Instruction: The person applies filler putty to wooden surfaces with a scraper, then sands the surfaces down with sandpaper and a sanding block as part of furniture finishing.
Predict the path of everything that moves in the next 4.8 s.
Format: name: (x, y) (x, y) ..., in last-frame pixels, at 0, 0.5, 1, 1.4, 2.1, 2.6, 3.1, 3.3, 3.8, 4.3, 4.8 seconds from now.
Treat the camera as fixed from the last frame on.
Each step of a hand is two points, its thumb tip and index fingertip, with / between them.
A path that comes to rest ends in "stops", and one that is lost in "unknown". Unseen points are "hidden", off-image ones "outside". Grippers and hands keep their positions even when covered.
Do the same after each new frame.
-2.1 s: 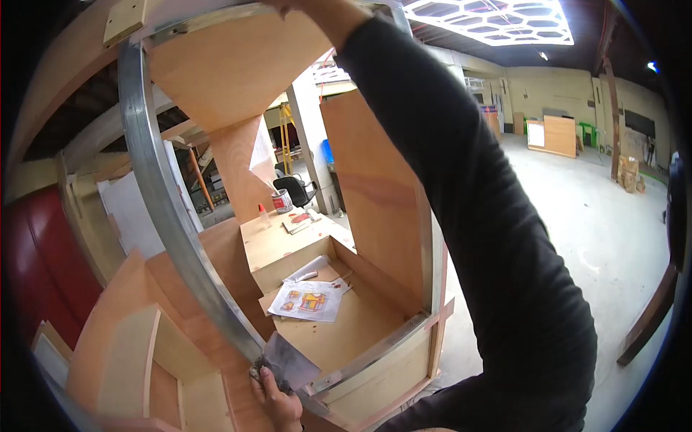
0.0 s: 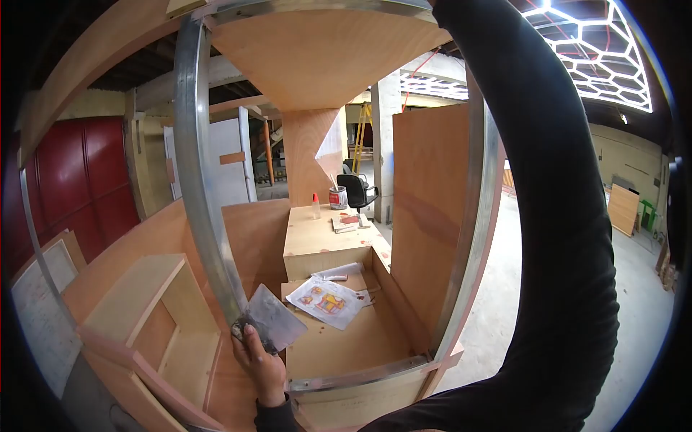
wide metal putty scraper with grey blade: hidden hidden (332, 339) (385, 367) (462, 393) (522, 356) (537, 335) (535, 336) (555, 322) (545, 336) (538, 346)
dark metal putty scraper with pink smear: hidden hidden hidden hidden (484, 381) (533, 343) (558, 308) (560, 319) (551, 339) (573, 309) (563, 325)

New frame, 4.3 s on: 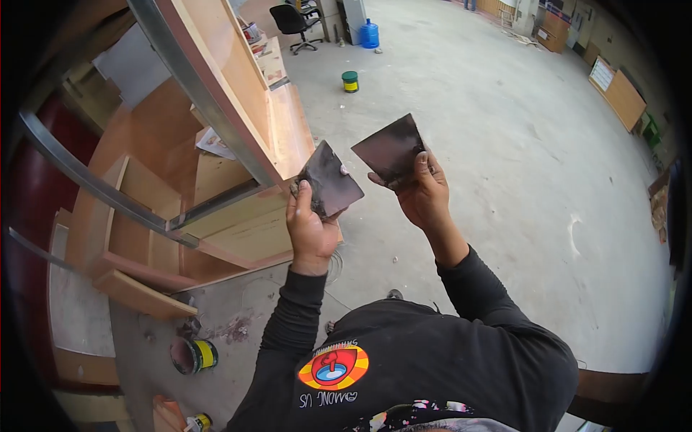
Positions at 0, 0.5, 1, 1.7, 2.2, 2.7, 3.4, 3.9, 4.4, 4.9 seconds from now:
wide metal putty scraper with grey blade: (327, 181) (298, 195) (276, 204) (252, 190) (259, 195) (271, 203) (242, 177) (223, 198) (246, 206) (246, 210)
dark metal putty scraper with pink smear: (391, 151) (352, 173) (361, 178) (317, 158) (297, 222) (308, 188) (291, 133) (286, 220) (263, 196) (301, 200)
left hand: (305, 181)/(311, 166) (274, 191)/(281, 174) (257, 205)/(261, 191) (234, 191)/(238, 187) (241, 196)/(240, 188) (250, 212)/(255, 203) (224, 195)/(230, 198) (206, 217)/(213, 212) (231, 218)/(232, 210) (225, 224)/(230, 215)
right hand: (422, 153)/(399, 133) (374, 192)/(358, 181) (371, 179)/(365, 165) (345, 175)/(322, 160) (318, 241)/(295, 235) (324, 199)/(304, 184) (327, 165)/(297, 145) (311, 224)/(289, 220) (292, 211)/(269, 198) (315, 206)/(297, 197)

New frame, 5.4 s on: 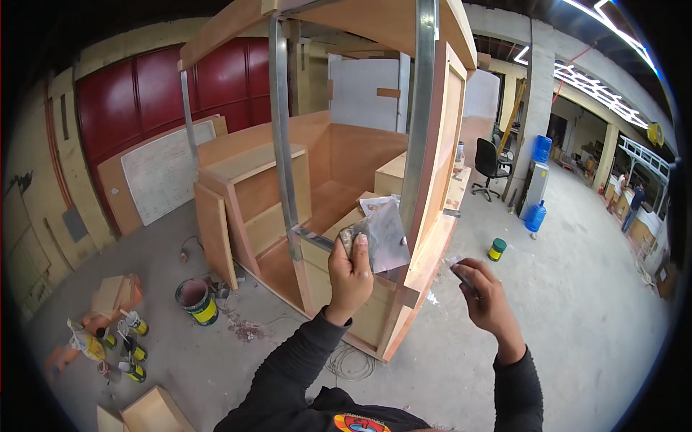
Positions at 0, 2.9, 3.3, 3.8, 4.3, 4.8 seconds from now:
wide metal putty scraper with grey blade: (377, 241) hidden hidden hidden (330, 227) (361, 237)
dark metal putty scraper with pink smear: (462, 275) hidden hidden hidden hidden (379, 214)

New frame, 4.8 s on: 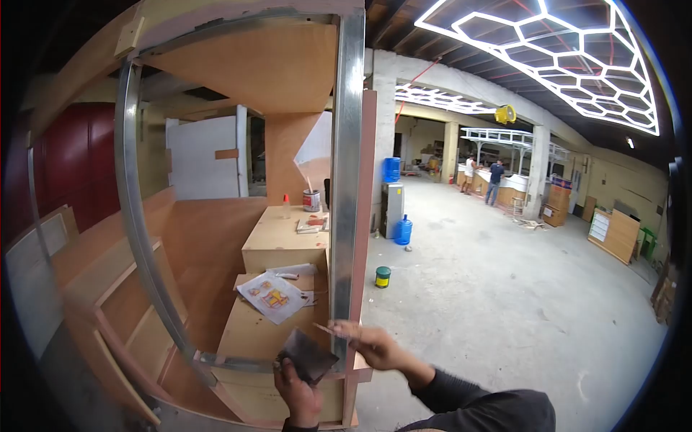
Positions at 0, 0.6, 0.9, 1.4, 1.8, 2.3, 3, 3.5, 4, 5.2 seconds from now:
wide metal putty scraper with grey blade: (306, 356) (424, 368) (448, 328) (448, 306) (447, 331) (406, 338) (396, 264) (382, 232) (373, 212) (327, 193)
dark metal putty scraper with pink smear: (325, 329) (446, 364) (476, 361) (473, 323) (472, 319) (427, 336) (416, 286) (415, 256) (398, 223) (335, 192)
left hand: (286, 359)/(287, 349) (412, 368)/(416, 362) (444, 346)/(433, 327) (441, 306)/(437, 301) (440, 324)/(439, 322) (397, 335)/(397, 331) (390, 263)/(390, 261) (377, 230)/(375, 229) (370, 210)/(368, 210) (325, 193)/(324, 193)
right hand: (357, 343)/(333, 328) (458, 376)/(450, 363) (482, 363)/(473, 355) (478, 315)/(473, 318) (477, 313)/(472, 315) (428, 339)/(427, 331) (418, 287)/(413, 283) (421, 250)/(414, 254) (401, 222)/(395, 222) (338, 192)/(334, 191)

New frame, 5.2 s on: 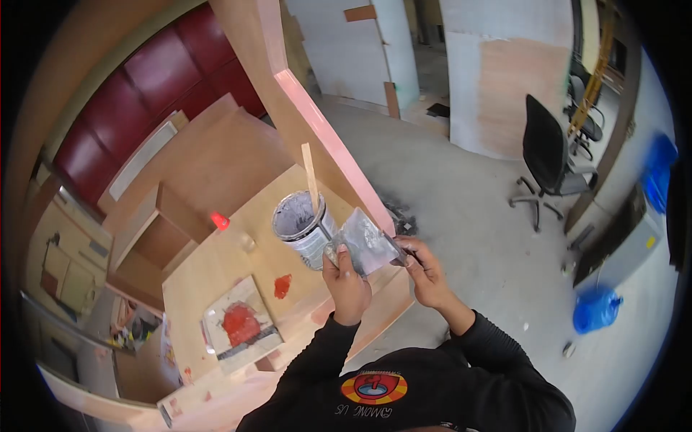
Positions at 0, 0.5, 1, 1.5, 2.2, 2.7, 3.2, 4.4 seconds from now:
wide metal putty scraper with grey blade: (361, 243) (364, 178) (281, 225) (280, 260) (281, 248) (281, 247) (281, 250) (295, 265)
dark metal putty scraper with pink smear: (399, 251) (410, 163) (326, 86) (291, 74) (289, 82) (294, 87) (286, 78) (291, 81)
left hand: (344, 246)/(346, 236) (351, 183)/(350, 181) (265, 237)/(266, 234) (265, 272)/(265, 271) (267, 258)/(269, 256) (266, 257)/(266, 254) (266, 261)/(269, 258) (280, 277)/(278, 272)
right hand: (413, 256)/(401, 241) (422, 177)/(408, 161) (334, 111)/(318, 98) (297, 90)/(282, 79) (297, 82)/(287, 79) (305, 87)/(292, 86) (302, 83)/(287, 81) (313, 96)/(295, 94)

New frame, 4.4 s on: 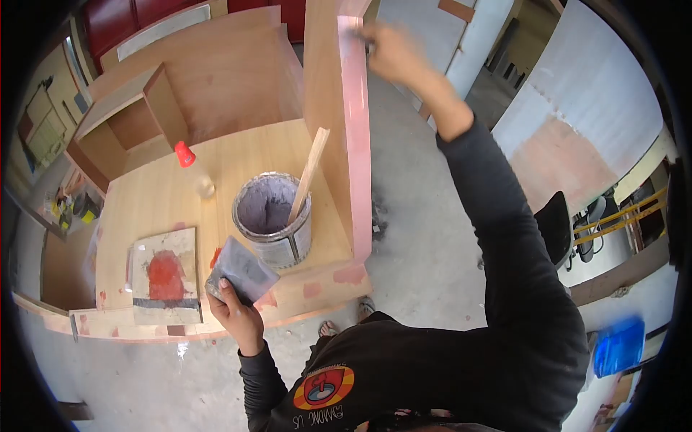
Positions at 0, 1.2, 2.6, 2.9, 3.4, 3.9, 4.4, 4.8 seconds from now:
wide metal putty scraper with grey blade: (242, 272) (349, 355) (241, 431) (231, 415) (136, 375) (101, 326) (103, 320) (103, 320)
dark metal putty scraper with pink smear: (358, 36) (398, 273) (230, 406) (202, 403) (140, 365) (106, 326) (106, 319) (106, 319)
white tube with white cap: (130, 272) (130, 272) (130, 272) (130, 272) (128, 272) (150, 268) (124, 264) (83, 230)
left hand: (220, 282)/(220, 270) (348, 376)/(338, 365) outside (211, 430)/(209, 419) (124, 383)/(125, 380) (87, 322)/(91, 325) (80, 304)/(79, 302) (79, 305)/(80, 305)
right hand: (373, 70)/(351, 54) (427, 271)/(400, 261) (231, 412)/(216, 404) (203, 394)/(194, 392) (118, 291)/(123, 281) (126, 269)/(130, 253) (100, 270)/(102, 255) unknown

